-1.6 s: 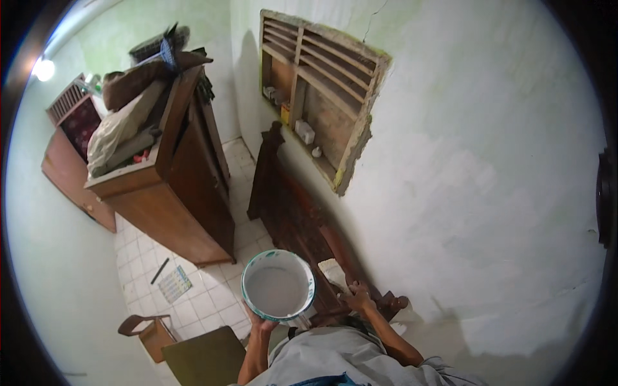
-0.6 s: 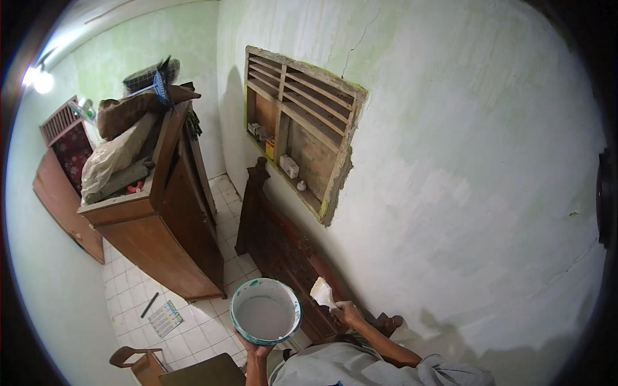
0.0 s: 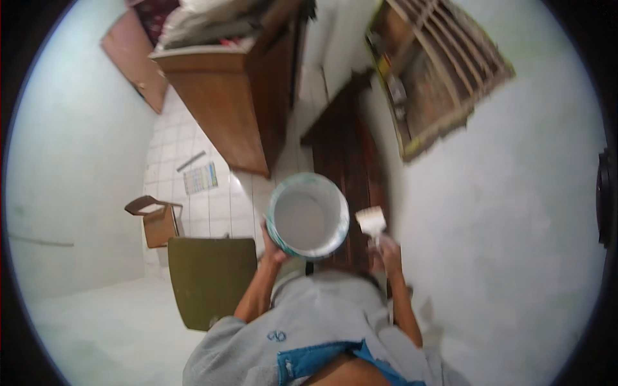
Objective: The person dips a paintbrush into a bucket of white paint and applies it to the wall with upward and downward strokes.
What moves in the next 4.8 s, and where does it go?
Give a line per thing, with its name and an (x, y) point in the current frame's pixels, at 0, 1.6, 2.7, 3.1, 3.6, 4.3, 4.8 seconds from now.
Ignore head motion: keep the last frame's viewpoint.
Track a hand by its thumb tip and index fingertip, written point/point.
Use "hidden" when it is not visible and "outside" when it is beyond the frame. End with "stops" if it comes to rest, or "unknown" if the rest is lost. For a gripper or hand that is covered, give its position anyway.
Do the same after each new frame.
green and white paint bucket: (307, 216) (286, 183) (344, 181) (368, 171) (412, 157) (349, 165) (338, 168)
wide paintbrush with red-tipped handle: (374, 229) (390, 183) (354, 160) (420, 163) (489, 148) (537, 99) (531, 97)
left hand: (264, 218)/(291, 211) (264, 187)/(288, 188) (299, 165)/(327, 168) (325, 153)/(358, 163) (374, 138)/(401, 153) (315, 152)/(341, 162) (313, 162)/(332, 168)
right hand: (381, 241)/(375, 238) (404, 193)/(398, 185) (352, 168)/(346, 157) (439, 169)/(435, 162) (498, 162)/(499, 155) (540, 99)/(538, 96) (529, 97)/(531, 97)

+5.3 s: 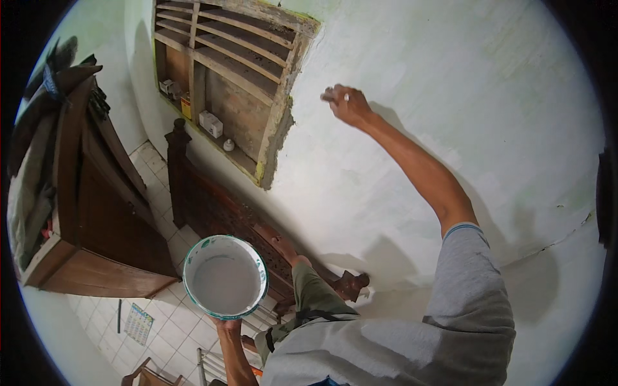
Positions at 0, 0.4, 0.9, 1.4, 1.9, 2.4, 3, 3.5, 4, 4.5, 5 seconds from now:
green and white paint bucket: (225, 277) (226, 277) (228, 278) (229, 278) (233, 279) (235, 277) (248, 269) (254, 272) (264, 248) (308, 194) (284, 220)
wide paintbrush with red-tipped handle: (331, 96) (325, 76) outside (342, 77) (362, 103) (409, 84) (278, 270) (250, 268) (305, 232) (356, 179) (370, 105)
right hand: (333, 98)/(333, 96) (317, 78)/(320, 73) outside (343, 79)/(340, 73) (357, 107)/(360, 95) (408, 87)/(409, 82) (276, 277)/(272, 270) (246, 279)/(247, 273) (321, 230)/(317, 220) (365, 184)/(367, 175) (369, 105)/(374, 101)

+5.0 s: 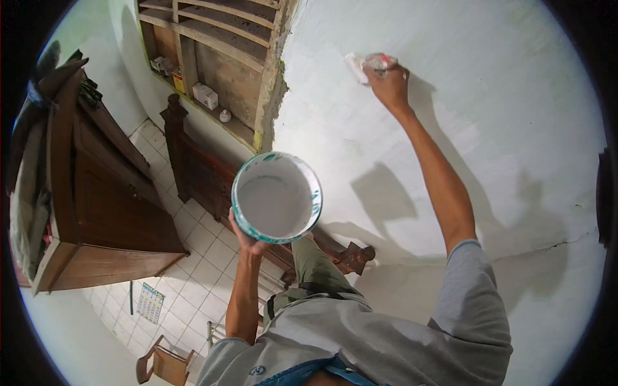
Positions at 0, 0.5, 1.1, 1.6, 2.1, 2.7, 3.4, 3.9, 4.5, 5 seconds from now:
green and white paint bucket: (276, 198) hidden hidden hidden hidden hidden hidden hidden (233, 266) (241, 267)
wide paintbrush with red-tipped handle: (368, 66) (323, 108) (322, 88) outside (356, 110) (337, 137) (321, 96) outside (386, 104) (406, 107)
right hand: (366, 65)/(372, 60) (325, 114)/(322, 109) (320, 91)/(318, 87) outside (354, 118)/(352, 111) (340, 140)/(338, 136) (315, 102)/(312, 96) outside (386, 107)/(383, 103) (395, 115)/(397, 106)

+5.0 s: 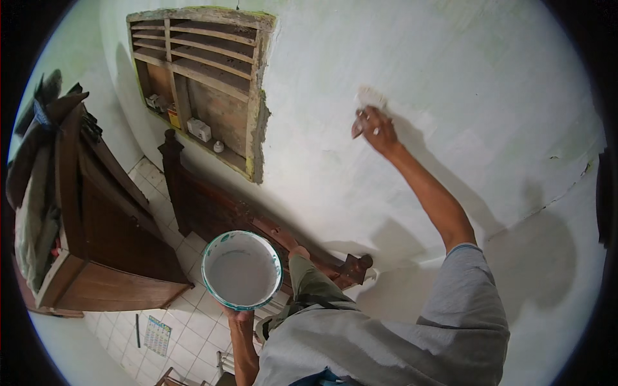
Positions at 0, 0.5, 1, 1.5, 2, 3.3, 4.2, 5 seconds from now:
green and white paint bucket: (241, 270) (244, 270) (241, 272) (247, 272) (249, 268) (247, 266) (261, 228) (272, 220)
wide paintbrush with red-tipped handle: (366, 110) (398, 50) (345, 60) (329, 118) (384, 90) (240, 256) (303, 200) (449, 37)
left hand: (220, 287)/(235, 276) (222, 285)/(238, 274) (218, 290)/(234, 278) (221, 286)/(237, 275) (219, 283)/(240, 270) (202, 286)/(224, 268) (213, 248)/(240, 232) (230, 238)/(254, 224)
right hand: (358, 118)/(359, 111) (398, 61)/(396, 55) (348, 66)/(339, 65) (335, 118)/(325, 119) (387, 97)/(382, 92) (244, 261)/(242, 258) (326, 197)/(319, 189) (462, 40)/(463, 37)

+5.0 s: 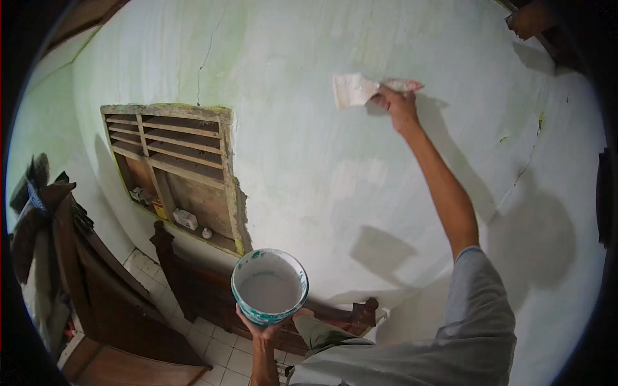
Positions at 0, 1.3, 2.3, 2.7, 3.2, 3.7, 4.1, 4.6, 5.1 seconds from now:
green and white paint bucket: (269, 287) (268, 303) (274, 304) (269, 307) (271, 303) (264, 301) (261, 304) (255, 306) (251, 298)
wide paintbrush with red-tipped handle: (369, 90) (366, 85) (397, 23) (359, 27) (333, 47) (297, 83) (311, 13) (265, 171) (250, 275)
left hand: (236, 308)/(255, 293) (235, 322)/(256, 305) (239, 329)/(257, 310) (236, 327)/(257, 310) (236, 325)/(256, 307) (234, 323)/(250, 305) (233, 325)/(249, 308) (227, 327)/(241, 312) (213, 321)/(231, 303)
right hand: (379, 88)/(380, 84) (371, 77)/(374, 76) (390, 30)/(390, 27) (355, 26)/(359, 27) (329, 46)/(329, 42) (302, 84)/(297, 77) (309, 18)/(308, 20) (271, 173)/(271, 170) (252, 275)/(251, 269)

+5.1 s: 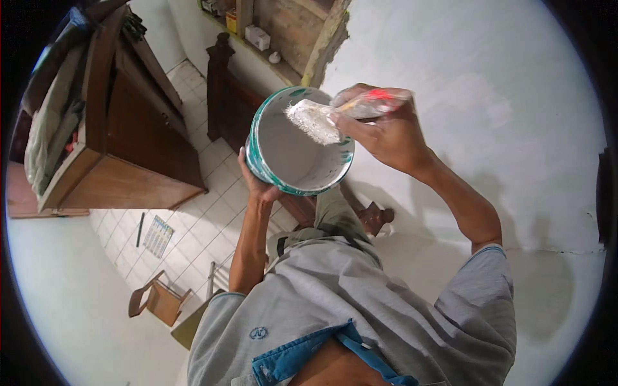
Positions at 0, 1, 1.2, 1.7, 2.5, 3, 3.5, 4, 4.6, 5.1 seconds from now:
green and white paint bucket: (299, 142) (295, 131) (311, 114) (359, 51) (302, 123) (296, 140) (292, 140) (286, 132) (289, 128) (296, 131)
wide paintbrush with red-tipped handle: (338, 114) (332, 106) (367, 94) (426, 21) outside hidden hidden outside outside hidden
left hand: (240, 150)/(271, 137) (242, 144)/(275, 130) (255, 125)/(288, 113) (309, 57)/(348, 56) (257, 134)/(286, 122) (252, 154)/(278, 143) (245, 153)/(276, 139) (243, 147)/(273, 132) (245, 143)/(274, 128) (251, 146)/(278, 134)
right hand: (341, 115)/(343, 108) (347, 107)/(344, 101) (389, 100)/(389, 87) (442, 30)/(444, 25) outside outside outside outside outside unknown

